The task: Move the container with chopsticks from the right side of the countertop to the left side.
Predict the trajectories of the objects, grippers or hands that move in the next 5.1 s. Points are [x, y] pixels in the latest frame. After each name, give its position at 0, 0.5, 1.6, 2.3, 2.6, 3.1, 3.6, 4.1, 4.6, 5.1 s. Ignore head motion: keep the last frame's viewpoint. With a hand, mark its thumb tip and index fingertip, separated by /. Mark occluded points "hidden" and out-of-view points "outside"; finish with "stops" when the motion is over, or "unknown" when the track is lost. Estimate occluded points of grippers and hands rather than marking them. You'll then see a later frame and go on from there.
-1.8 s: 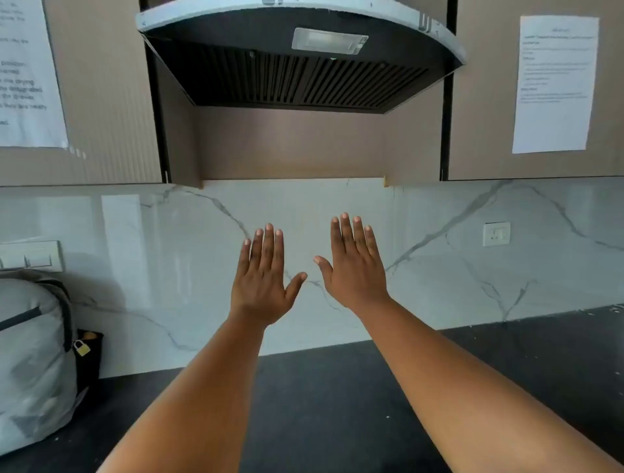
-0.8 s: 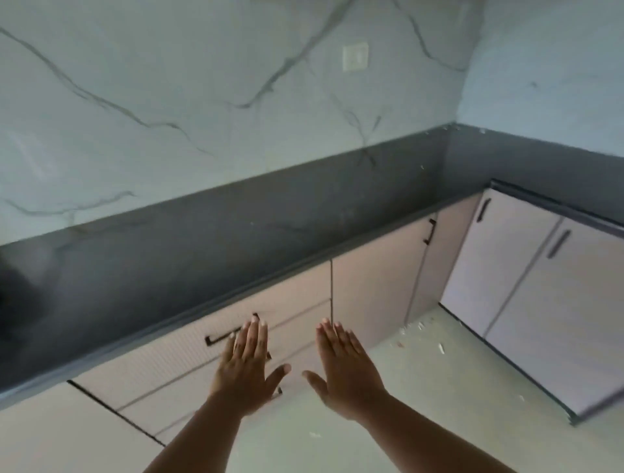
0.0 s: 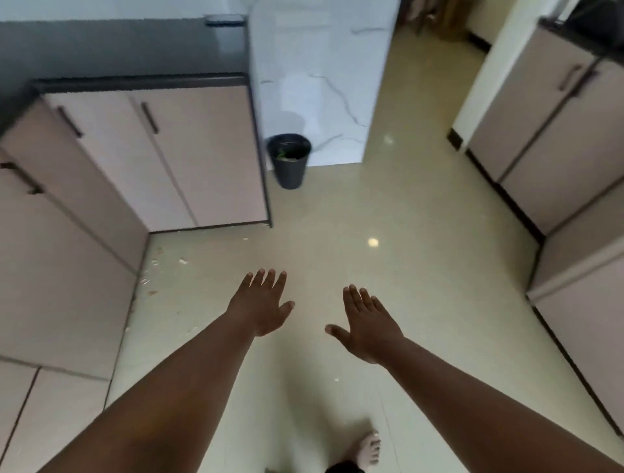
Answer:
dark ribbed plastic chopstick container: hidden outside outside outside outside outside outside outside [558, 185] [403, 278]
left hand: [294, 299]/[283, 268] [522, 283]/[518, 259] outside outside outside outside outside outside [542, 144]/[529, 158] [376, 291]/[393, 266]
right hand: [328, 325]/[347, 284] [538, 308]/[565, 285] outside outside outside outside outside outside [600, 143]/[573, 158] [418, 225]/[401, 248]

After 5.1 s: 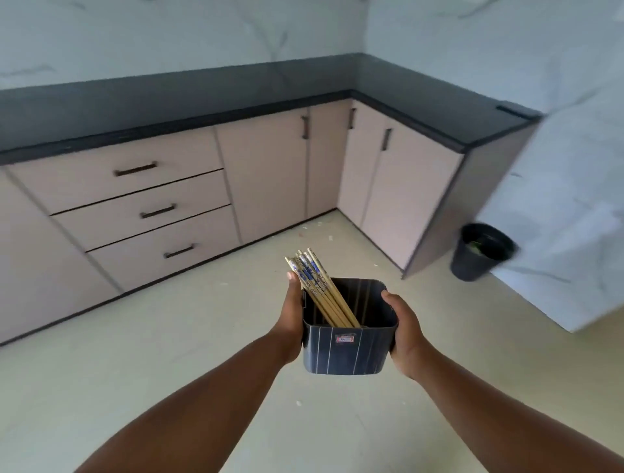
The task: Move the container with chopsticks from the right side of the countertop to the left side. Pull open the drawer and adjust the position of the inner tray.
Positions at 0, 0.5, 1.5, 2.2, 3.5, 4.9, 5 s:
dark ribbed plastic chopstick container: [347, 329] [254, 270] [143, 146] [122, 99] [113, 90] stops
left hand: [293, 271]/[334, 294] [196, 223]/[222, 243] [67, 106]/[109, 121] [86, 73]/[101, 82] [68, 59]/[65, 73] [99, 126]/[82, 117] [100, 126]/[83, 118]
right hand: [383, 294]/[362, 301] [270, 225]/[263, 239] [149, 105]/[143, 122] [123, 64]/[126, 69] [125, 65]/[136, 78] [153, 178]/[150, 174] [154, 177]/[150, 174]

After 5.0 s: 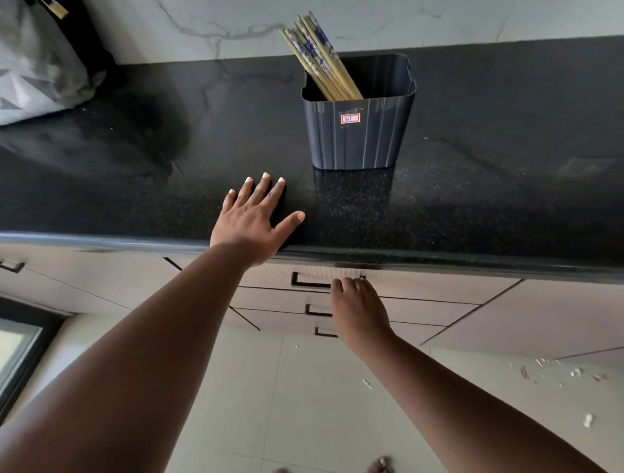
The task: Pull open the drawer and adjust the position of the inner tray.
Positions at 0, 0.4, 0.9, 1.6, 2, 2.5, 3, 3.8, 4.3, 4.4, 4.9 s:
beige drawer with black handle: [328, 280] [329, 291] [326, 330] [307, 350] [314, 384] stops
white slotted plastic tray: hidden hidden [330, 286] [330, 286] [330, 286] [335, 338] [326, 384] [320, 327] [320, 327] [320, 327] [329, 325]
left hand: [300, 212]/[281, 176] [300, 213]/[280, 177] [299, 214]/[280, 179] [251, 268]/[241, 215] [242, 317]/[222, 264] [268, 307]/[273, 322] [246, 330]/[264, 356] [236, 425]/[224, 349] [231, 344]/[210, 285] [228, 343]/[209, 285] [258, 288]/[265, 304]
right hand: [350, 319]/[347, 306] [344, 307]/[339, 305] [339, 444]/[333, 429] [320, 369]/[336, 406] [349, 363]/[357, 350] [409, 328]/[412, 323] [410, 375]/[398, 379] [376, 439]/[394, 409] [387, 355]/[399, 330] [387, 354]/[400, 328] [391, 323]/[391, 316]

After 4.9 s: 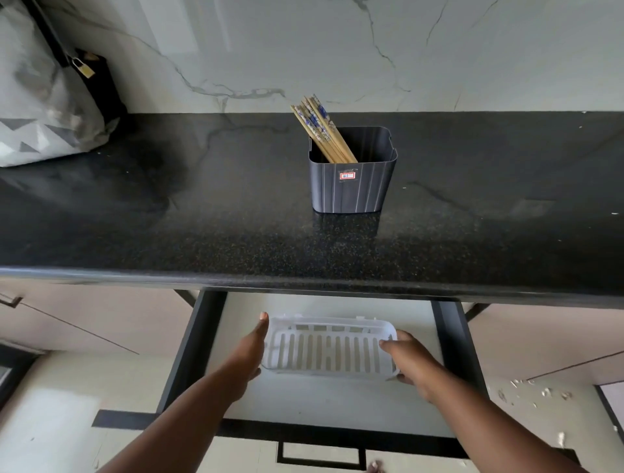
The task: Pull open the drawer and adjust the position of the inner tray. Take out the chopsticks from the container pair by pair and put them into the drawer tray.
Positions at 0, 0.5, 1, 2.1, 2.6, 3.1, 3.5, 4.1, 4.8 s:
dark ribbed plastic chopstick container: [351, 172] [351, 172] [347, 172] [312, 215] stops
white slotted plastic tray: [330, 348] [331, 358] [314, 326] stops
pair of blue-patterned wooden chopsticks: hidden hidden hidden hidden hidden [304, 178] [306, 175] [325, 103] [306, 105]
left hand: [269, 315]/[270, 331] [260, 315]/[258, 324] [305, 209]/[305, 211] [293, 178]/[301, 177] [290, 175]/[299, 174] [291, 177]/[300, 171] [290, 178]/[300, 173] [287, 113]/[314, 77] [295, 60]/[300, 60]
right hand: [384, 344]/[383, 338] [384, 339]/[398, 346] [345, 182]/[348, 141] [312, 183]/[316, 178] [301, 175]/[313, 174] [304, 173]/[315, 178] [305, 170]/[316, 175] [325, 60]/[321, 72] [323, 57]/[315, 60]

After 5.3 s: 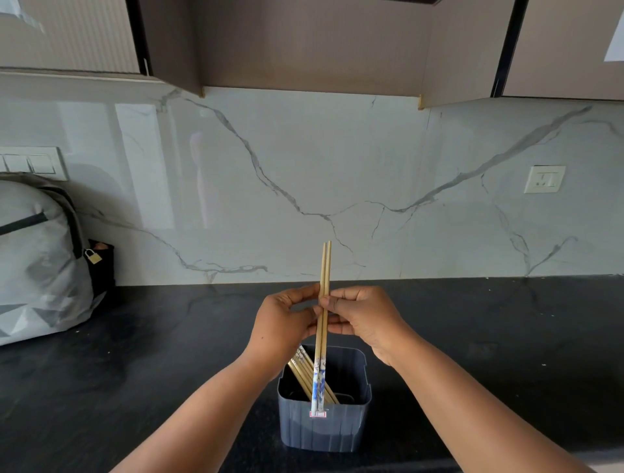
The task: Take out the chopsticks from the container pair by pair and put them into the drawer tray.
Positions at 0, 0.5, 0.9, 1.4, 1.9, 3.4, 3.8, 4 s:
pair of blue-patterned wooden chopsticks: [322, 327] [322, 332] [320, 344] [319, 390] outside outside outside outside
left hand: [319, 308]/[327, 289] [319, 320]/[326, 299] [321, 304]/[326, 303] [314, 338]/[318, 349] [263, 422]/[239, 390] stops
right hand: [322, 300]/[314, 304] [319, 308]/[315, 309] [312, 324]/[309, 323] [314, 375]/[308, 374] outside outside outside outside

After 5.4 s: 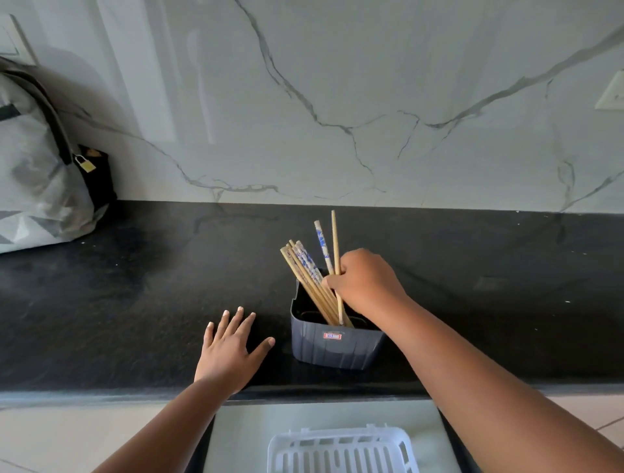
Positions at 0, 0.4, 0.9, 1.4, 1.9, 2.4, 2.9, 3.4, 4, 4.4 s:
pair of blue-patterned wooden chopsticks: [334, 270] [359, 212] [347, 252] [342, 265] [336, 266] [336, 287] [336, 295] [336, 438] [329, 472] outside
left hand: [271, 334]/[252, 308] [313, 237]/[327, 213] [338, 265]/[350, 256] [329, 260]/[345, 254] [342, 244]/[339, 240] [349, 259]/[340, 265] [349, 273]/[347, 271] [258, 323]/[244, 312] [259, 332]/[242, 304] [259, 331]/[242, 303]
right hand: [325, 278]/[340, 284] [348, 199]/[346, 203] [335, 223]/[333, 229] [340, 226]/[334, 233] [326, 257]/[325, 250] [323, 280]/[322, 275] [323, 293]/[324, 286] [327, 448]/[328, 448] outside [347, 472]/outside

